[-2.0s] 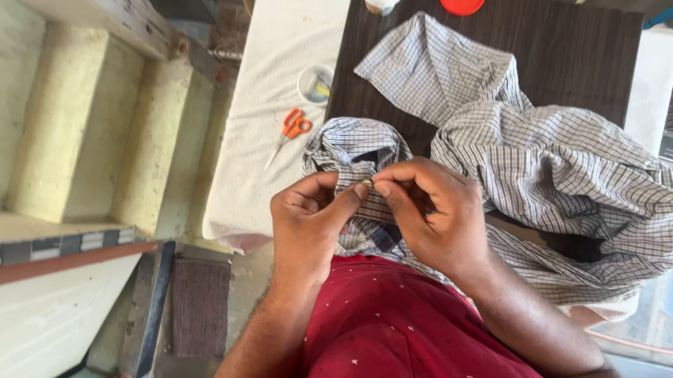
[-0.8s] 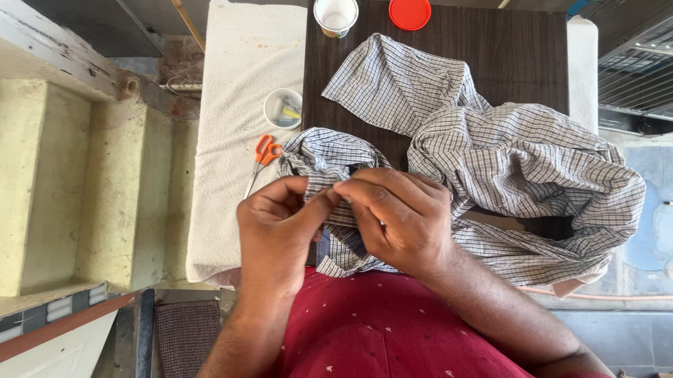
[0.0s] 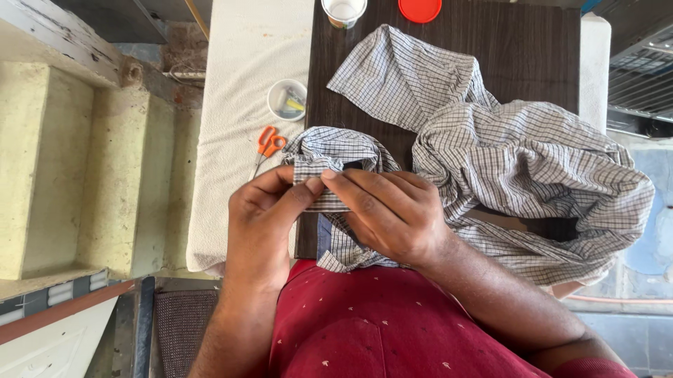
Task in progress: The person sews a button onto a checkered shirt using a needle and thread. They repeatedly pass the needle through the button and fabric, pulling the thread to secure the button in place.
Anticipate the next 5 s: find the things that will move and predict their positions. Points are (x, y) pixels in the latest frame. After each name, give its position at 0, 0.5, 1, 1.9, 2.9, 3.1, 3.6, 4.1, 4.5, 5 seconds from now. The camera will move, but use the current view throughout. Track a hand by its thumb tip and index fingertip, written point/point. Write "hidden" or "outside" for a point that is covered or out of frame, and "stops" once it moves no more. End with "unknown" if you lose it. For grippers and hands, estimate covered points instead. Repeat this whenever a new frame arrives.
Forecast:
sewing needle with thread: hidden hidden (333, 199) hidden hidden hidden (325, 166) (327, 166) (334, 173) (318, 161)
left hand: (308, 190)/(315, 183) (320, 189)/(319, 159) (322, 179)/(318, 169) (317, 174)/(316, 172) (291, 144)/(291, 148) (296, 145)/(297, 150) (312, 162)/(315, 165) (316, 164)/(315, 162) (325, 178)/(319, 162) (317, 173)/(312, 159)
right hand: (351, 188)/(334, 172) (360, 175)/(341, 149) (347, 176)/(335, 158) (332, 189)/(328, 186) (373, 256)/(366, 273) (372, 251)/(359, 264) (339, 176)/(335, 166) (341, 176)/(339, 171) (345, 177)/(349, 176) (345, 191)/(339, 169)

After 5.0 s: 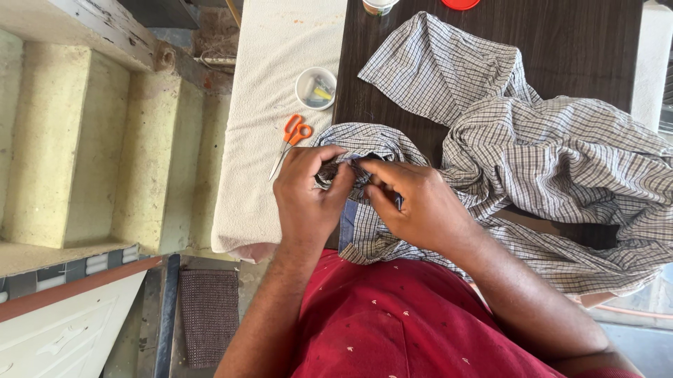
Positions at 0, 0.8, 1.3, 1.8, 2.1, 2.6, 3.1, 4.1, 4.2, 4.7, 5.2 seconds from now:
checkered shirt: (497, 144) (494, 141) (496, 142) (492, 141) (492, 142) (544, 146) (485, 138) (483, 139) (482, 138) stops
sewing needle with thread: (346, 151) (322, 129) (355, 161) (371, 147) (405, 115) (490, 50) hidden hidden hidden (362, 172) (322, 193)
small cream button: hidden hidden hidden (352, 178) (350, 185) (345, 192) (335, 185) (321, 191) stops
left hand: (344, 164)/(339, 150) (321, 160)/(323, 145) (328, 184)/(349, 165) (329, 188)/(344, 171) (328, 192)/(344, 180) (322, 198)/(340, 188) (315, 193)/(329, 178) (313, 191)/(317, 194) (311, 194)/(316, 195) (308, 191)/(316, 192) (316, 201)/(317, 190)
right hand: (371, 184)/(366, 161) (392, 192)/(388, 190) (361, 165)/(356, 163) (365, 157)/(363, 161) (396, 121)/(395, 123) (480, 70)/(475, 70) (351, 201)/(340, 181) (338, 213)/(332, 188) (354, 192)/(342, 183) (363, 179)/(353, 172) (331, 194)/(322, 190)

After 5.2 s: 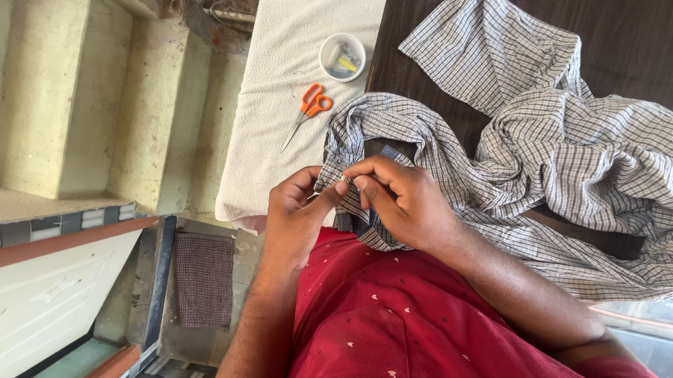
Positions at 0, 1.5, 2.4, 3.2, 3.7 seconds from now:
left hand: (341, 187)/(342, 175) (336, 177)/(334, 171) (324, 187)/(331, 171) (342, 186)/(336, 174) (341, 192)/(339, 177)
right hand: (361, 182)/(350, 176) (365, 190)/(359, 180) (364, 190)/(359, 184) (362, 193)/(363, 187) (364, 192)/(367, 190)

